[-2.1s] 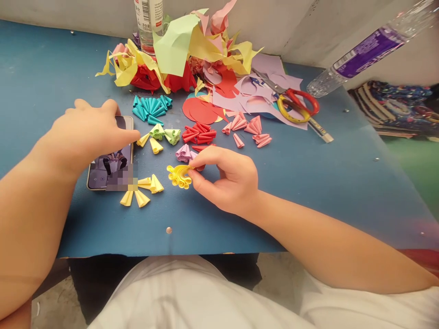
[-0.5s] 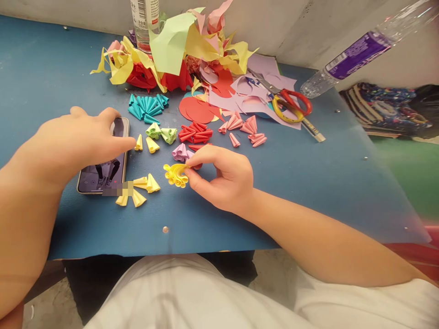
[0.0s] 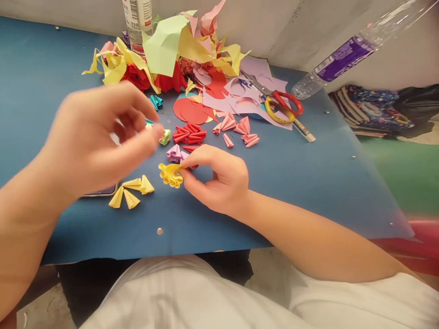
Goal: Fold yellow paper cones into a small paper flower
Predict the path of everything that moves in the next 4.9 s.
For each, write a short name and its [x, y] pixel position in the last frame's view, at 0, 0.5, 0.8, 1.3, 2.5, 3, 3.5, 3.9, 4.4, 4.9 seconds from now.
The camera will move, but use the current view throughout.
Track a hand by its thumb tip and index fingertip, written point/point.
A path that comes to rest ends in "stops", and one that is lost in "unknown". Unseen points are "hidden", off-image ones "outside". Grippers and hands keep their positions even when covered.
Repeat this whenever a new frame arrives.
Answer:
yellow paper flower: [171, 175] [180, 168] [182, 169] [183, 170] [177, 166] [184, 169] [183, 173] [182, 168] [181, 172] [184, 169]
left hand: [156, 130]/[152, 126] [195, 163]/[188, 164] [192, 160]/[188, 163] [195, 165]/[188, 166] [188, 160]/[180, 160] [194, 164]/[183, 163] [194, 165]/[184, 168] [190, 161]/[184, 164] [188, 168]/[182, 165] [193, 167]/[182, 164]
right hand: [183, 170]/[183, 172] [191, 166]/[190, 166] [192, 164]/[190, 164] [190, 165]/[189, 165] [189, 164]/[185, 163] [191, 163]/[192, 169] [190, 167]/[188, 169] [191, 163]/[192, 155] [187, 166]/[188, 165] [191, 167]/[192, 171]

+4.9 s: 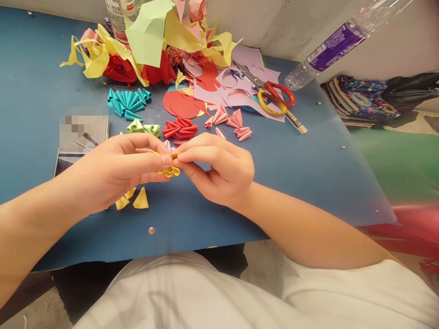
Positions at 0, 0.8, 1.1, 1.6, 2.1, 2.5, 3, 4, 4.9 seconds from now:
yellow paper flower: [170, 167] [167, 164] [166, 164] [167, 162] [166, 168] [166, 161] [169, 156] [167, 163] [166, 163]
left hand: [179, 165]/[169, 162] [173, 164]/[165, 157] [173, 165]/[167, 158] [173, 160]/[170, 154] [174, 168]/[168, 163] [175, 156]/[166, 153] [175, 155]/[166, 152] [177, 168]/[172, 163] [178, 158]/[167, 161]
right hand: [178, 165]/[177, 168] [179, 165]/[170, 166] [171, 168]/[172, 163] [175, 165]/[175, 164] [174, 167]/[174, 169] [167, 188]/[174, 167] [173, 166]/[176, 164] stops

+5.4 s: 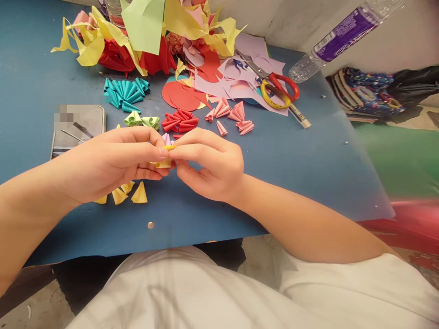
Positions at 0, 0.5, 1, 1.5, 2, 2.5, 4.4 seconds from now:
yellow paper flower: [165, 157] [164, 159] [164, 158] [162, 163] [161, 168] [162, 169] [166, 163]
left hand: [176, 152]/[164, 156] [166, 155]/[162, 163] [163, 153]/[158, 163] [163, 151]/[155, 158] [165, 155]/[155, 166] [169, 150]/[160, 163] [166, 165]/[166, 162]
right hand: [178, 155]/[168, 162] [173, 156]/[172, 158] [171, 155]/[170, 148] [171, 156]/[165, 149] [168, 161]/[164, 159] [169, 158]/[165, 156] [177, 161]/[177, 165]

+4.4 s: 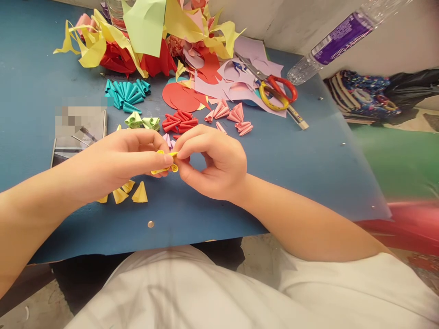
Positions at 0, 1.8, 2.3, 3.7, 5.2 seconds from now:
yellow paper flower: [167, 163] hidden [138, 119] [165, 147] [167, 159]
yellow paper cone: [140, 193] [137, 196] [139, 195] [161, 172] hidden
right hand: [177, 160]/[177, 165] [151, 204]/[136, 202] [147, 194]/[140, 193] [172, 165]/[169, 171] [174, 159]/[172, 162]

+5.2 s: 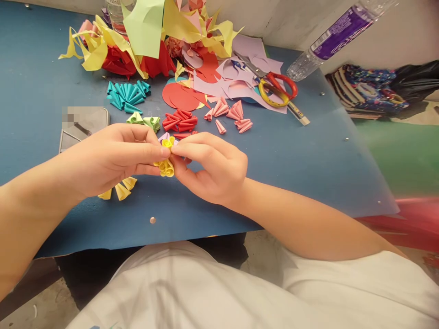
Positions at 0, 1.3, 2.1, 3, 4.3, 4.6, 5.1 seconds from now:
yellow paper flower: [167, 155] [163, 155] [163, 161] [161, 168] [161, 172] [161, 170] [163, 175]
right hand: [173, 155]/[170, 157] [171, 153]/[172, 144] [170, 153]/[167, 149] [170, 161]/[164, 163] [165, 170]/[162, 167] [165, 165]/[163, 161] [165, 174]/[166, 166]

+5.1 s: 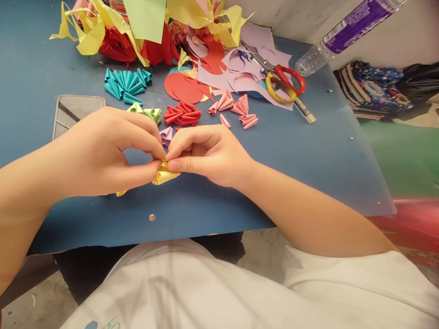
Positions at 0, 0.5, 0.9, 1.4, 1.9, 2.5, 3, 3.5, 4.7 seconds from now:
yellow paper flower: [165, 171] [164, 169] [162, 173] [163, 170] [164, 165] [170, 156] [172, 154] [172, 150] [169, 141]
left hand: [156, 163]/[162, 171] [157, 160]/[154, 171] [160, 161]/[158, 173] [159, 159]/[158, 169] [160, 157]/[159, 167] [177, 138]/[173, 148] [178, 136]/[179, 145] [179, 135]/[177, 142] [176, 137]/[166, 128]
right hand: [167, 170]/[168, 162] [173, 158]/[169, 166] [171, 166]/[168, 173] [169, 161]/[169, 166] [168, 159]/[167, 158] [185, 144]/[179, 146] [187, 149]/[186, 154] [184, 138]/[180, 137] [183, 140]/[182, 143]

